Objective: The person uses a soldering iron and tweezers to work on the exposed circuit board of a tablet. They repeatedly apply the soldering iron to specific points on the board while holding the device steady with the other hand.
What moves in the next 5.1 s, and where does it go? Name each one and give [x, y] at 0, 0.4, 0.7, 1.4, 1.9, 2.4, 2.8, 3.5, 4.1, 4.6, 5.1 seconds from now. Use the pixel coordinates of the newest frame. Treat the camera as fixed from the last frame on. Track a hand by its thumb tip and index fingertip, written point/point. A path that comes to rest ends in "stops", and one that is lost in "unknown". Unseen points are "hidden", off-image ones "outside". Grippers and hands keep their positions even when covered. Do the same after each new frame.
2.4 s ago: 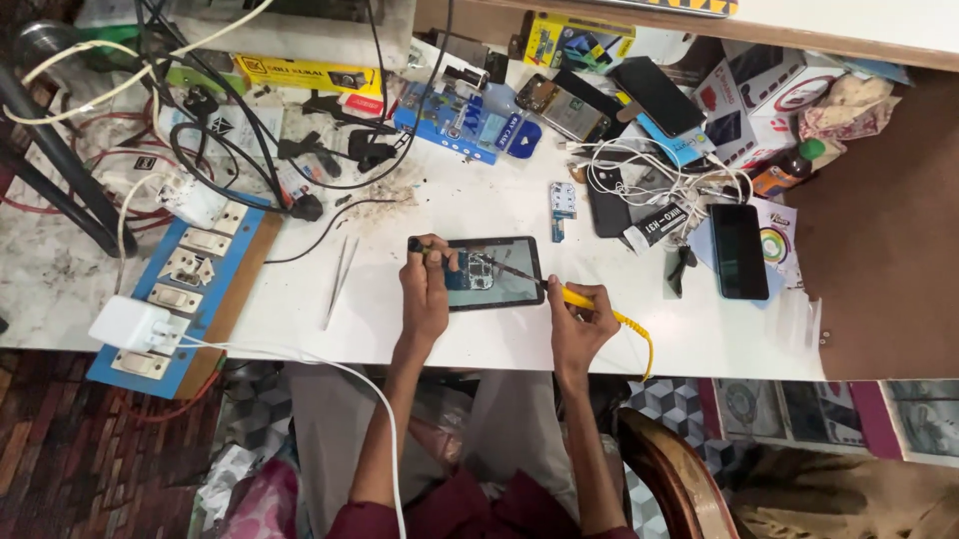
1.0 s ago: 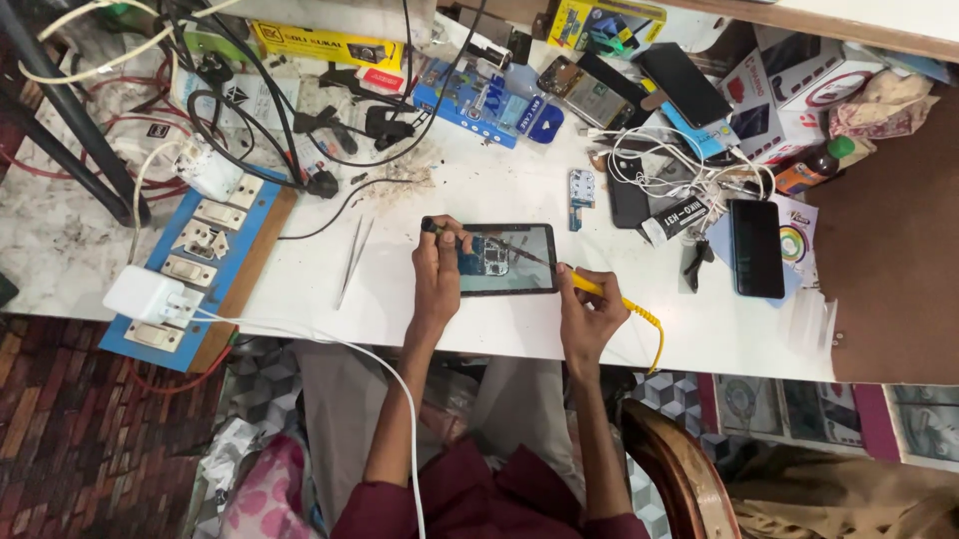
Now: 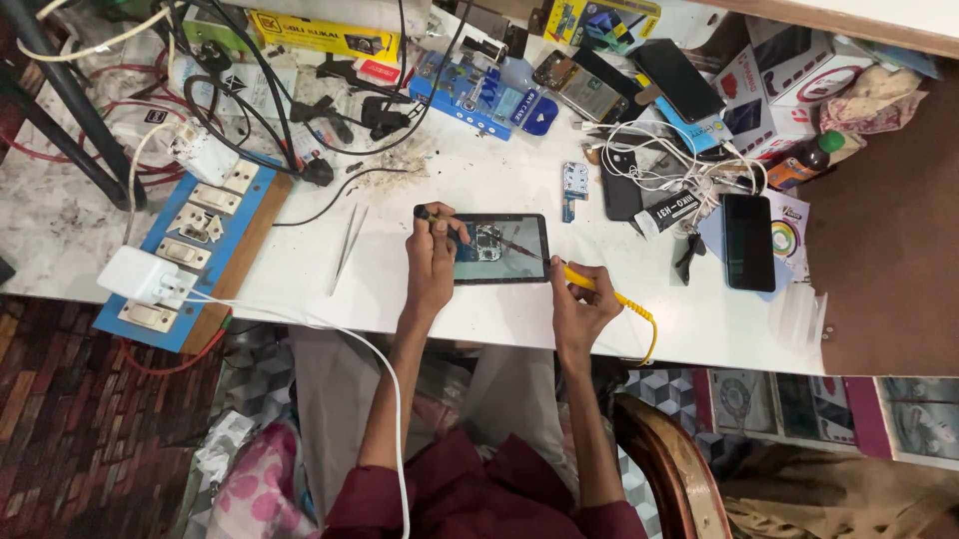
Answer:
right hand: [558, 261]/[566, 269] [557, 261]/[565, 272] [553, 260]/[565, 272] [562, 261]/[572, 273] [557, 261]/[567, 269] [555, 263]/[565, 271] [555, 264]/[565, 273] [558, 265]/[567, 276] [564, 269]/[574, 286] stops

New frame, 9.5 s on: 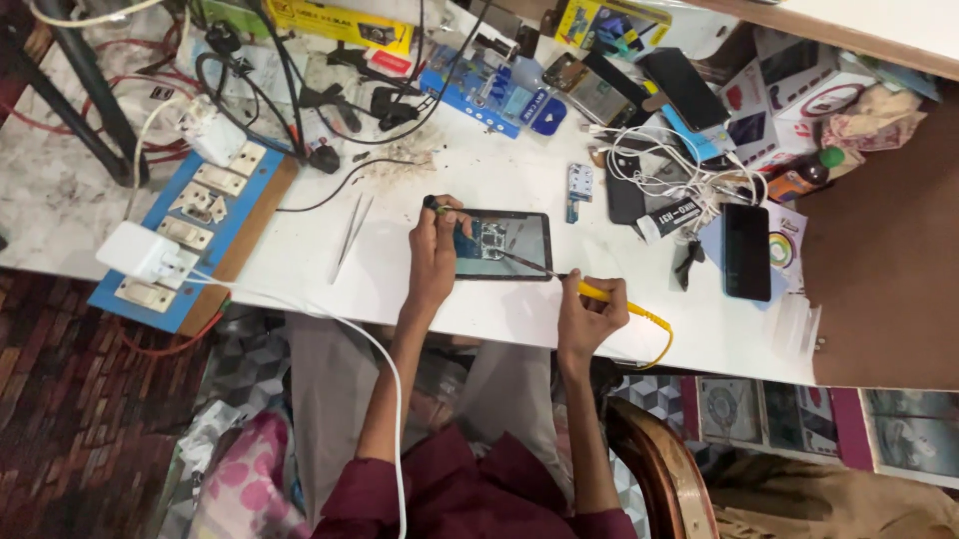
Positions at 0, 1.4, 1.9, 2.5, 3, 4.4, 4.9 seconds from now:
right hand: [576, 271]/[586, 290] [580, 273]/[588, 293] [579, 272]/[588, 292] [575, 273]/[585, 293] [577, 272]/[587, 292] [577, 263]/[583, 276] [567, 263]/[575, 272]

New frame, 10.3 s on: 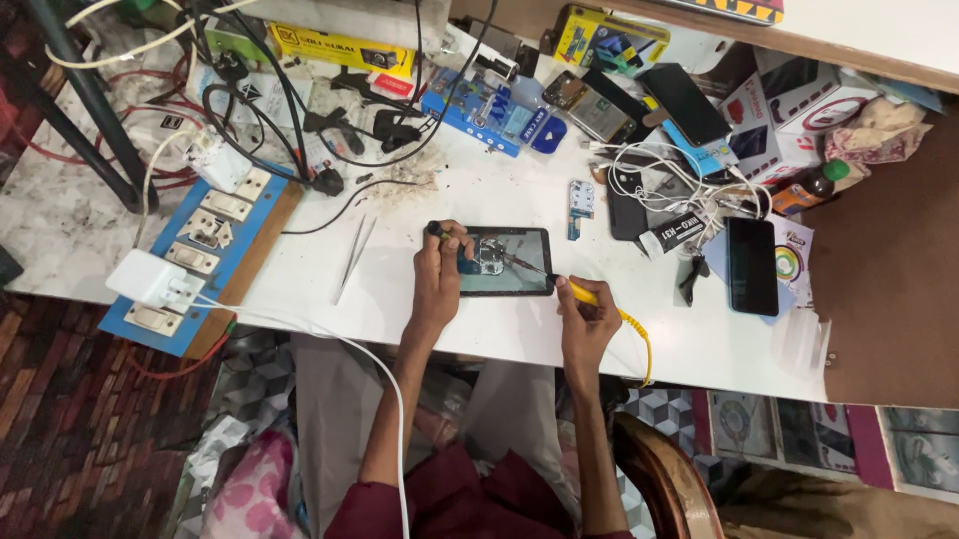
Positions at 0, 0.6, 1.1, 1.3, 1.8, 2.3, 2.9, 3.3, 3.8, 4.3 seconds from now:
yellow soldering iron: [578, 292] [581, 292] [587, 298] [585, 297] [581, 297] [591, 300] stops
right hand: [561, 280]/[567, 282] [565, 282]/[572, 284] [570, 283]/[574, 288] [567, 283]/[571, 287] [564, 284]/[571, 288] [579, 283]/[582, 294] [579, 283]/[579, 295] stops

